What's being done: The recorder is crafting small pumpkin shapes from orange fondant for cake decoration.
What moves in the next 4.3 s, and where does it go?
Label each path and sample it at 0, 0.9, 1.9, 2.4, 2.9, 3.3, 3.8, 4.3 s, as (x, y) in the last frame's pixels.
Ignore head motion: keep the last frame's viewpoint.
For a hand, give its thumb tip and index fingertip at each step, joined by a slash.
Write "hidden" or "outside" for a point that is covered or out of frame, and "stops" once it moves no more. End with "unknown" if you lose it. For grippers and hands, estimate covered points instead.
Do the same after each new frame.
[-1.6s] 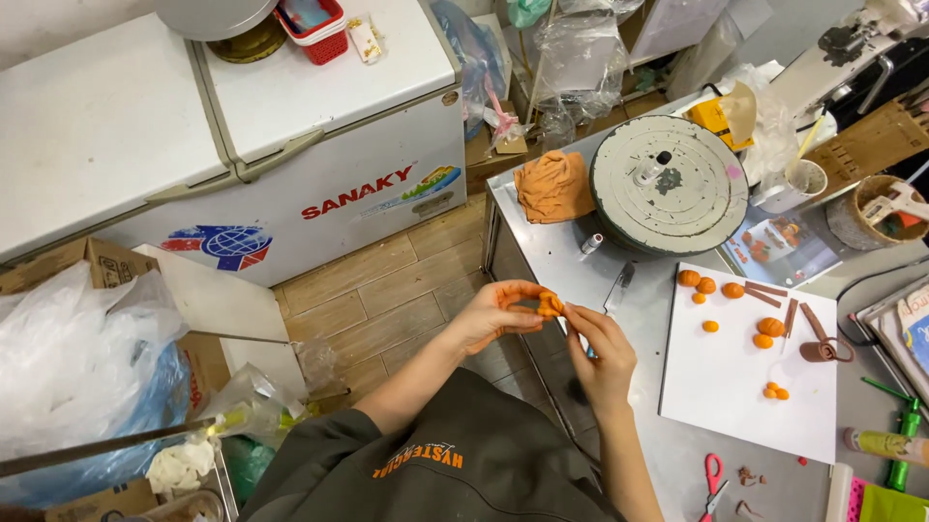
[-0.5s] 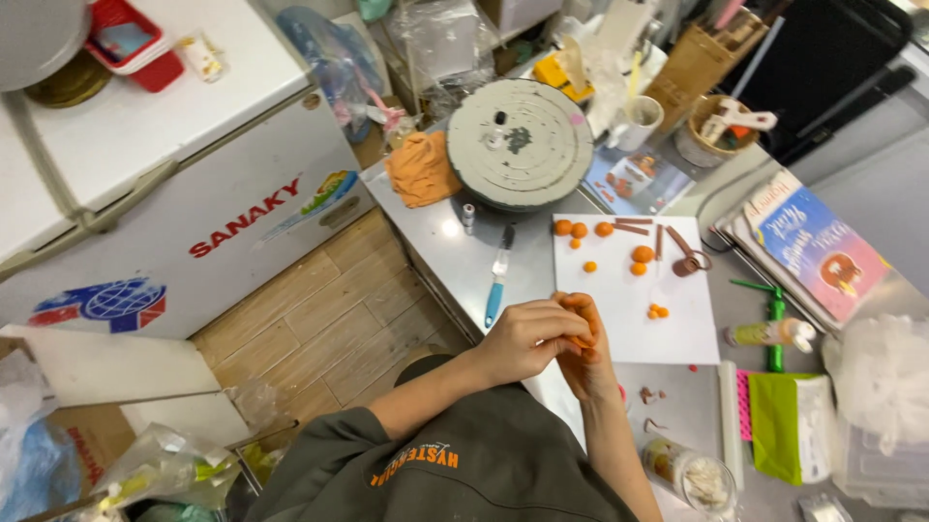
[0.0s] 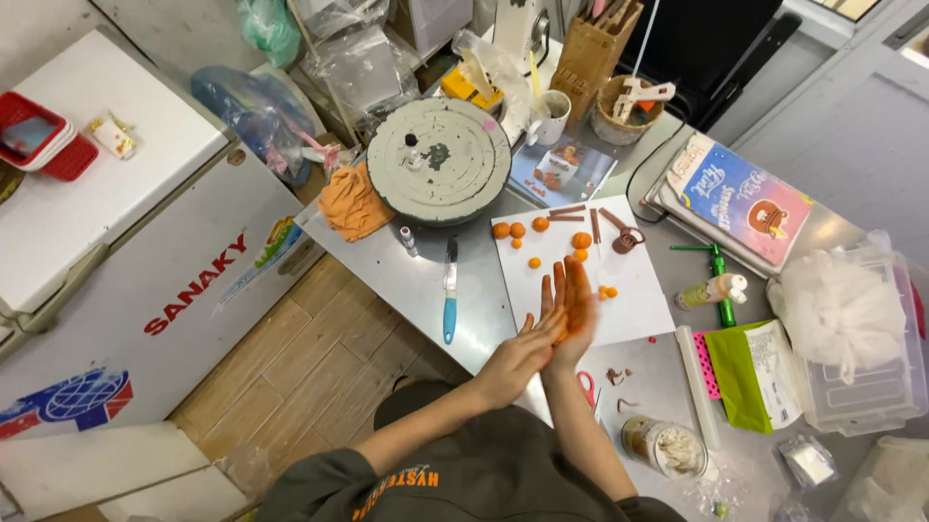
left hand: (550, 351)/(564, 318) (560, 393)/(605, 320) (559, 398)/(608, 290) (566, 378)/(608, 302) (585, 335)/(587, 255) (546, 388)/(601, 300) (570, 390)/(578, 289) (569, 329)/(566, 231)
right hand: (603, 295)/(577, 264) (587, 358)/(578, 285) (568, 365)/(587, 296) (651, 346)/(630, 265) (617, 374)/(595, 280) (592, 378)/(578, 285) (617, 351)/(582, 278) (592, 350)/(564, 298)

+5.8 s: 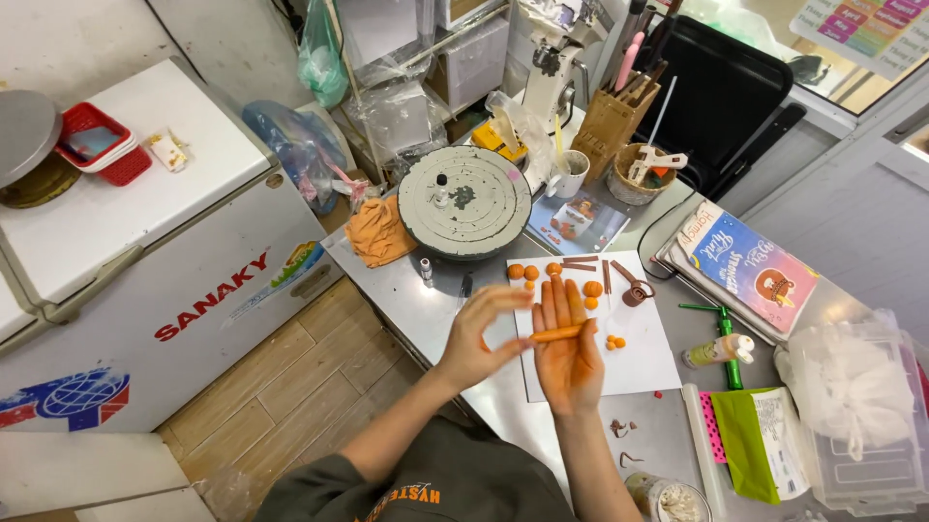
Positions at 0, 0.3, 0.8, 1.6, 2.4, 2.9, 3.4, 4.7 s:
kneaded piece of orange fondant: (556, 334) (542, 331) (541, 373) (555, 352) (568, 355) (539, 334) (550, 350) (542, 337)
left hand: (524, 343)/(516, 288) (521, 331)/(524, 322) (535, 370)/(562, 355) (544, 357)/(555, 327) (552, 361)/(562, 344) (538, 327)/(529, 339) (547, 341)/(550, 348) (550, 340)/(550, 352)
right hand: (596, 318)/(569, 280) (554, 331)/(540, 318) (568, 355)/(538, 374) (567, 351)/(546, 367) (598, 317)/(573, 289) (547, 334)/(537, 303) (563, 356)/(542, 323) (517, 374)/(549, 312)

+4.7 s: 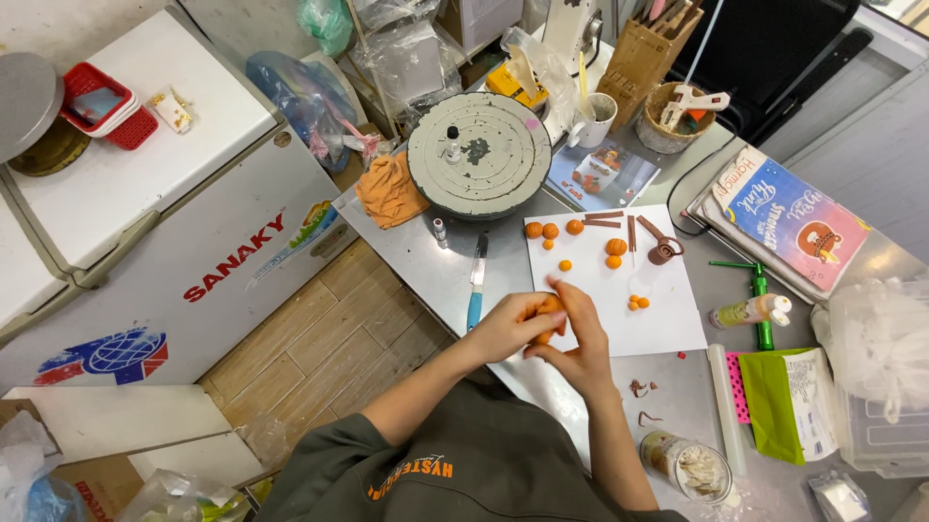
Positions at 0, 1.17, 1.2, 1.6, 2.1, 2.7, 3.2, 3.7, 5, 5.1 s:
kneaded piece of orange fondant: (549, 310) (564, 322) (563, 322) (536, 311) (563, 320) (585, 334) hidden hidden (578, 328) (588, 332)
left hand: (557, 313)/(557, 325) (553, 335)/(569, 299) (554, 338)/(568, 301) (540, 298)/(541, 308) (560, 322)/(570, 311) (568, 349)/(587, 309) (581, 348)/(590, 282) (497, 327)/(497, 238) (557, 330)/(564, 330) (572, 350)/(570, 333)
right hand: (522, 349)/(555, 285) (575, 318)/(557, 285) (570, 321)/(553, 286) (530, 349)/(541, 282) (577, 335)/(592, 309) (626, 288)/(595, 255) (536, 366)/(559, 322) (557, 362)/(550, 322) (582, 316)/(576, 309) (598, 317)/(584, 317)

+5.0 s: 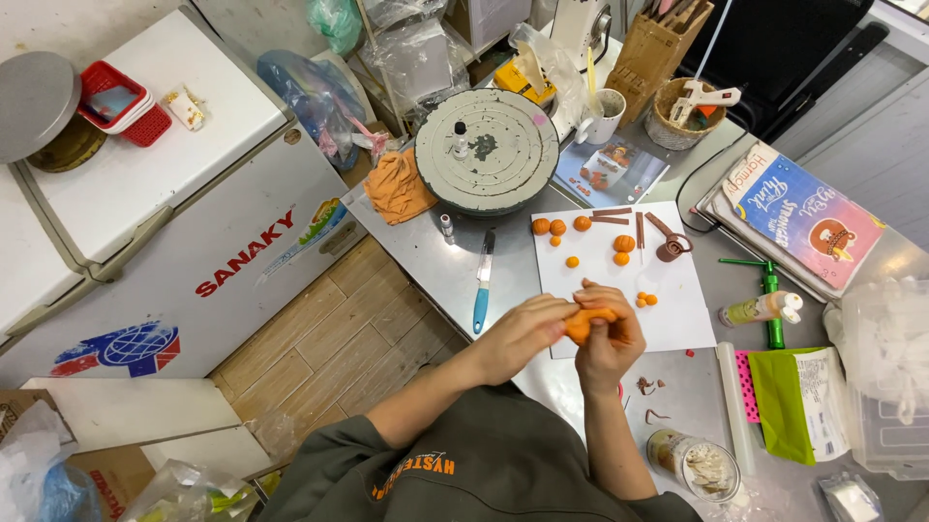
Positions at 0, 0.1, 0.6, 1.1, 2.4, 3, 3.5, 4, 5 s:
kneaded piece of orange fondant: (585, 323) (595, 327) (586, 335) (577, 348) (581, 347) (577, 359) (574, 370) (577, 368) (583, 366)
left hand: (563, 325)/(570, 325) (578, 345)/(577, 328) (574, 351)/(587, 318) (573, 358)/(601, 344) (586, 340)/(575, 326) (586, 346)/(576, 258) (577, 399)/(608, 313) (556, 469)/(620, 374) (580, 375)/(607, 310)
right hand: (588, 311)/(583, 304) (605, 312)/(591, 312) (614, 335)/(571, 325) (592, 354)/(549, 346) (642, 290)/(568, 251) (616, 412)/(619, 309) (592, 389)/(615, 325) (599, 372)/(606, 323) (700, 428)/(715, 313)

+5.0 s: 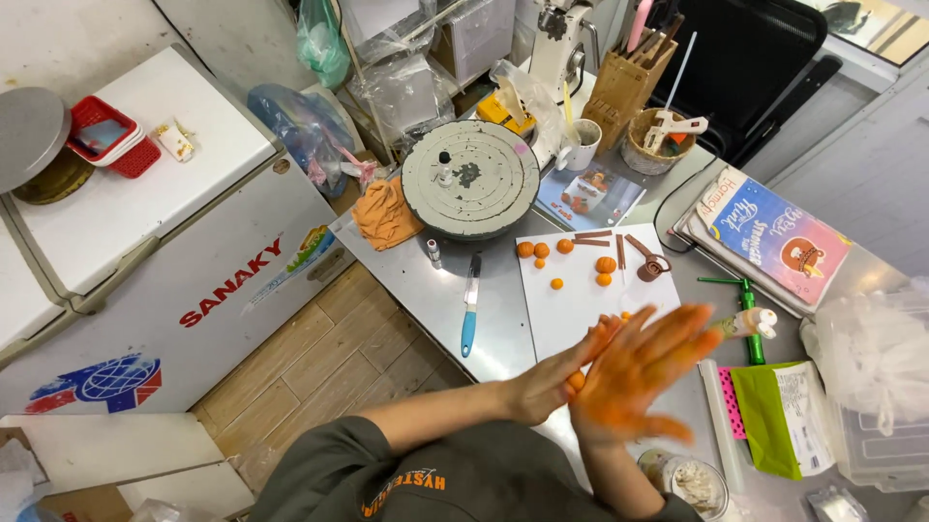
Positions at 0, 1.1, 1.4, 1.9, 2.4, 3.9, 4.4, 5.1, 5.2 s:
kneaded piece of orange fondant: (575, 381) hidden hidden hidden (568, 370) hidden (597, 380) (556, 374) (549, 373)
left hand: (572, 390)/(595, 326) (563, 377)/(588, 276) (530, 421)/(597, 318) (563, 365)/(584, 279) (552, 393)/(580, 300) (565, 449)/(608, 346) (606, 396)/(635, 333) (522, 437)/(582, 343) (556, 414)/(555, 294)
right hand: (691, 441)/(699, 327) (577, 356)/(610, 286) (617, 372)/(642, 313) (617, 385)/(631, 333) (729, 499)/(727, 339) (710, 471)/(751, 349) (722, 492)/(772, 381) (641, 422)/(668, 325) (607, 403)/(599, 306)

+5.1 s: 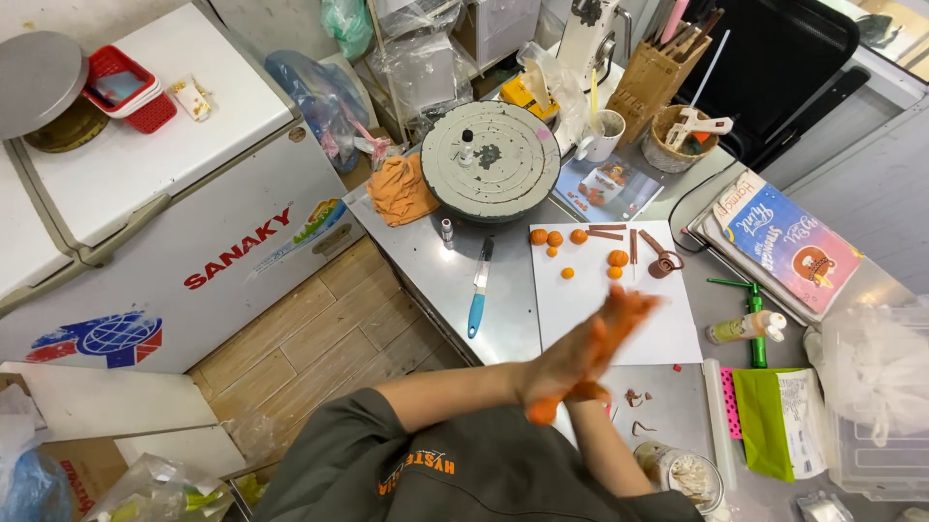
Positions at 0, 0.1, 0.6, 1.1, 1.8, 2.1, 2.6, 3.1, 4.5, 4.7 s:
left hand: (539, 425)/(611, 334) (577, 404)/(585, 283) (565, 378)/(580, 338) (561, 372)/(575, 340) (570, 366)/(604, 299) (615, 367)/(619, 279) (620, 391)/(623, 311) (546, 407)/(603, 302) (584, 377)/(611, 301) (616, 397)/(622, 316)
right hand: (659, 418)/(692, 323) (626, 398)/(621, 299) (660, 326)/(600, 267) (639, 304)/(581, 257) (626, 307)/(577, 253) (620, 325)/(579, 268) (608, 363)/(599, 302) (560, 355)/(596, 316) (648, 403)/(656, 315) (573, 385)/(612, 312)

